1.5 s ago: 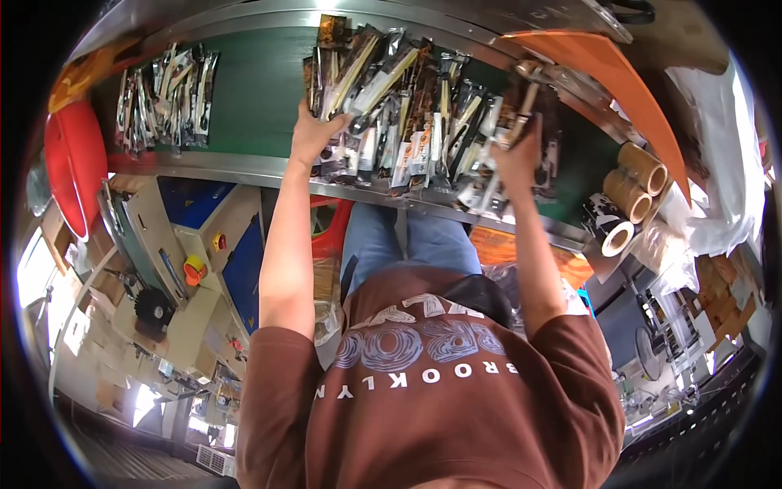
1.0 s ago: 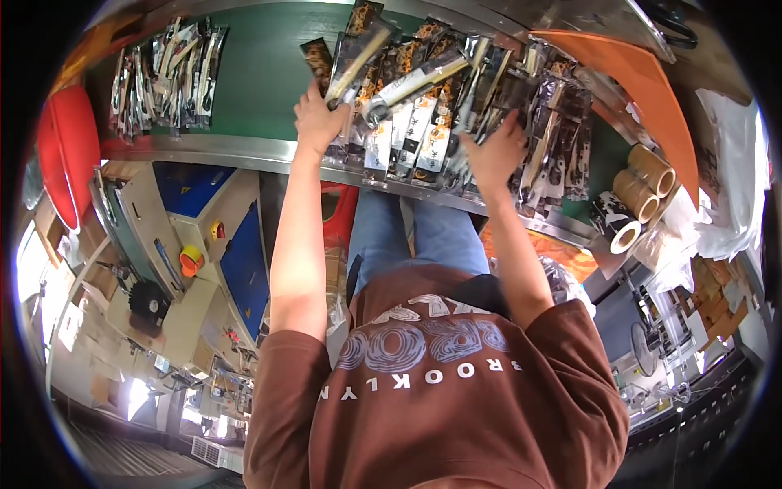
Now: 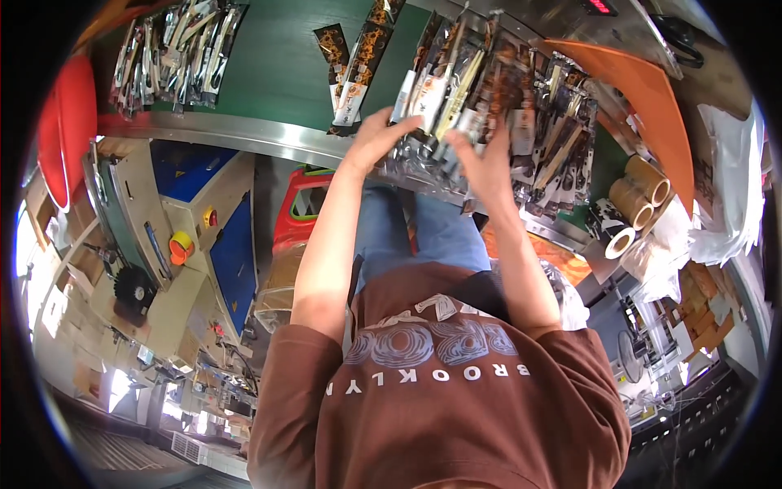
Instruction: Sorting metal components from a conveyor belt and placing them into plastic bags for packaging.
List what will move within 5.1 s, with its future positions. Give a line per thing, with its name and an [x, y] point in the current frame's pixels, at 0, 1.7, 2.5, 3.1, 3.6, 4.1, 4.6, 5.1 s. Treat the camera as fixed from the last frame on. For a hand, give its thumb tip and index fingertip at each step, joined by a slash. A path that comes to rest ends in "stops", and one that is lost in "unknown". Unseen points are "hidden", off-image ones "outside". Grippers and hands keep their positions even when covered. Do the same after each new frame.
large bundle of wrapped cutlery packets: [458, 98] [464, 121] [429, 92] [423, 92] [410, 91] [420, 89] [427, 92] [428, 95]
single wrapped cutlery packet: hidden [441, 102] [298, 65] stops
left hand: [418, 120]/[410, 115] [418, 173]/[433, 155] [372, 101]/[346, 86] [370, 123]/[366, 113] [329, 78]/[322, 78] [393, 100]/[390, 84] [429, 149]/[424, 129] [409, 129]/[398, 118]
right hand: [451, 135]/[495, 119] [461, 78]/[469, 91] [423, 97]/[460, 87] [457, 108]/[475, 95] [438, 100]/[456, 84] [463, 121]/[470, 109] [448, 124]/[477, 124] [509, 135]/[510, 134]

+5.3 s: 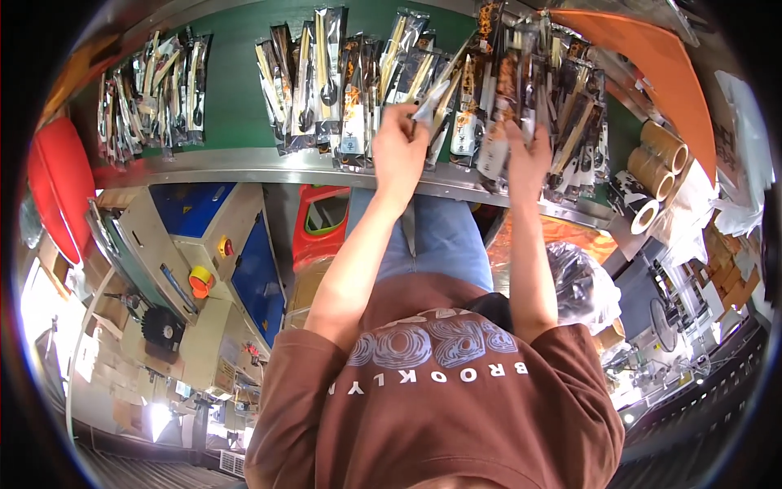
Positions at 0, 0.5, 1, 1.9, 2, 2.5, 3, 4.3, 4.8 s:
large bundle of wrapped cutlery packets: [422, 92] [441, 90] [452, 95] [467, 94] [463, 93] [491, 95] [486, 106] [550, 143] [550, 143]
left hand: [416, 125]/[405, 112] [469, 143]/[466, 122] [474, 143]/[463, 109] [477, 138]/[476, 99] [486, 140]/[492, 104] [506, 136]/[516, 114] [543, 139]/[538, 119] [303, 163]/[309, 151] [66, 178]/[55, 170]
right hand: [506, 122]/[511, 120] [502, 114]/[539, 99] [572, 136]/[591, 135] [520, 130]/[565, 121] [516, 128]/[560, 117] [550, 127]/[603, 121] [606, 155]/[606, 153] [510, 110]/[505, 98] [376, 99]/[391, 81]

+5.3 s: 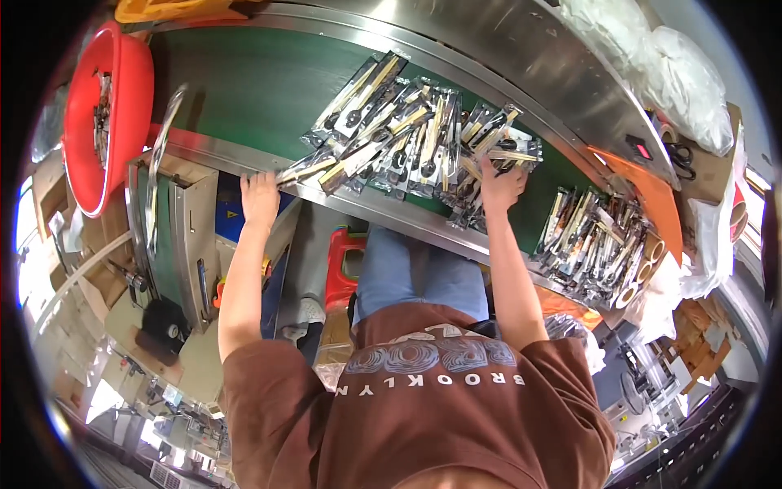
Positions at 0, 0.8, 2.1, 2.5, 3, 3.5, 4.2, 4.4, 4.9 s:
large bundle of wrapped cutlery packets: [422, 137] [430, 140] [490, 175] stops
joined pair of cutlery packets: hidden [193, 103] [227, 101] [246, 90] [252, 164] hidden hidden hidden hidden
few wrapped cutlery packets: hidden hidden hidden hidden hidden hidden outside outside [242, 65]
left hand: [269, 189]/[268, 176] [347, 177]/[335, 169] [234, 135]/[214, 121] [235, 126]/[230, 115] [206, 215]/[203, 210] [132, 138]/[114, 139] outside outside [256, 78]/[239, 67]
right hand: [483, 160]/[507, 172] [521, 135]/[552, 148] [266, 63]/[257, 59] [241, 38]/[244, 37] [198, 65]/[214, 37] [160, 9]/outside unknown

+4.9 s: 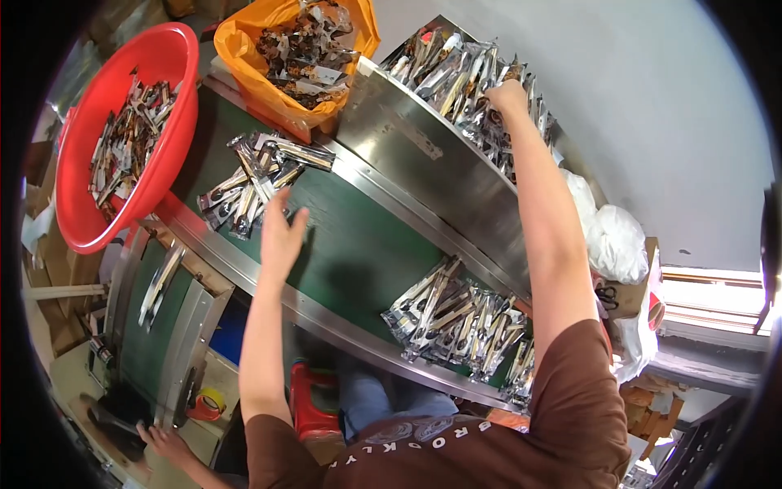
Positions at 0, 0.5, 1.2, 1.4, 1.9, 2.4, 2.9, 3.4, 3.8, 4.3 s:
large bundle of wrapped cutlery packets: [455, 320] [455, 320] [455, 320] [455, 320] [455, 320] [455, 320] [455, 320] [476, 332] [478, 361] [501, 306]
handful of wrapped cutlery packets: [503, 98] [525, 215] [403, 315] [405, 284] [426, 287] [438, 292] [433, 293] hidden hidden hidden
single wrapped cutlery packet: hidden hidden hidden [506, 329] [537, 339] [557, 350] [557, 350] [557, 350] [557, 350] hidden
brown and white cutlery packet: hidden hidden hidden [544, 318] [544, 318] [524, 306] [527, 347] hidden hidden hidden
left hand: [300, 212]/[283, 191] [482, 249]/[471, 219] [411, 321]/[403, 303] [410, 300]/[399, 275] [432, 313]/[418, 282] [448, 315]/[431, 287] [446, 315]/[425, 283] [490, 337]/[466, 318] [495, 356]/[478, 337] [511, 326]/[488, 309]
right hand: [482, 93]/[502, 92] [517, 257]/[531, 230] [466, 341]/[465, 337] [516, 331]/[514, 336] [579, 336]/[578, 335] [527, 301]/[529, 307] [538, 336]/[540, 341] [498, 329]/[499, 327] [500, 350]/[487, 346] [500, 301]/[486, 299]

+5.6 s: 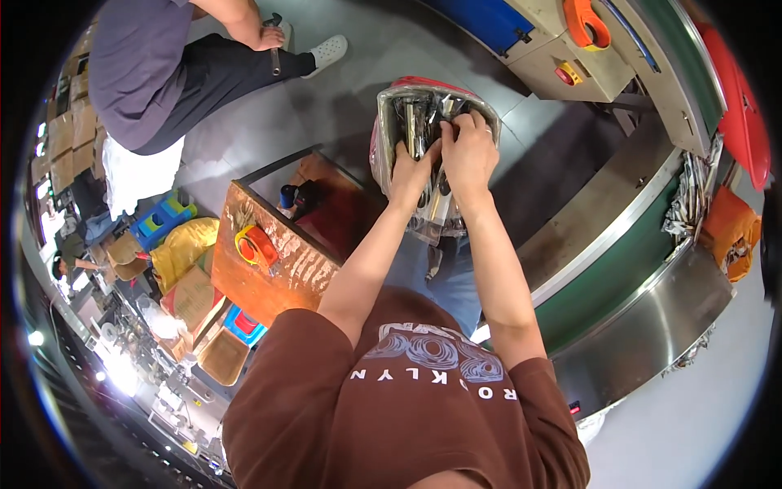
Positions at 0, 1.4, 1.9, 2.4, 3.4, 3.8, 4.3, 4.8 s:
large bundle of wrapped cutlery packets: [430, 141] [441, 138] [436, 138] [404, 143] hidden hidden hidden hidden
large bundle of wrapped cutlery packets: [479, 382] [479, 382] [479, 382] [479, 382] [479, 382] [465, 368] [479, 363] [534, 337]
left hand: [439, 144]/[411, 142] [438, 164]/[410, 137] [438, 112]/[422, 96] [422, 100]/[398, 84] [499, 363]/[514, 357] [474, 349]/[487, 344] [475, 370]/[493, 341] [541, 340]/[556, 310]
right hand: [447, 123]/[462, 118] [469, 115]/[472, 118] [452, 202]/[450, 194] [469, 219]/[466, 215] [475, 375]/[479, 374] [456, 380]/[439, 382] [478, 362]/[458, 368] [488, 358]/[491, 370]

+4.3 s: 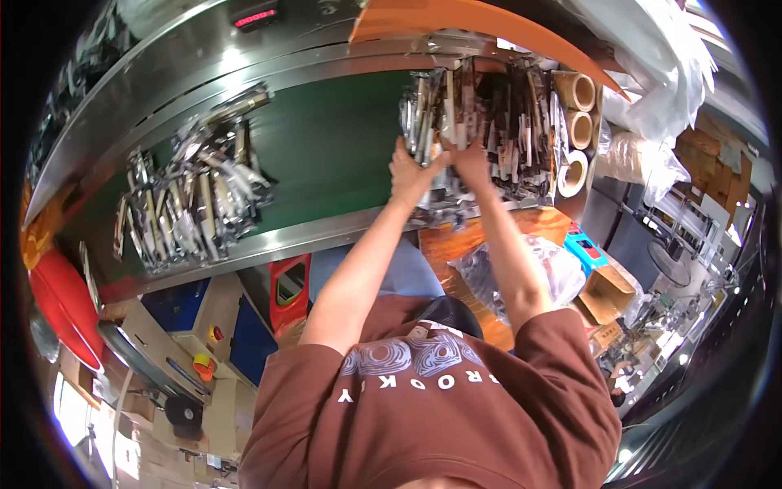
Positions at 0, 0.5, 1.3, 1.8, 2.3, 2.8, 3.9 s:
large bundle of wrapped cutlery packets: [442, 134] [326, 153] [349, 140] [366, 160] [356, 129] [304, 283] [294, 397]
left hand: [448, 159]/[396, 140] [311, 169]/[277, 155] [334, 156]/[307, 135] [358, 138]/[317, 123] [351, 110]/[327, 100] [277, 301]/[279, 277] [291, 403]/[292, 390]
right hand: [440, 143]/[477, 136] [425, 127]/[440, 102] [397, 126]/[375, 132] [381, 115]/[370, 131] [351, 84]/[353, 88] [262, 263]/[274, 263] [311, 418]/[311, 400]

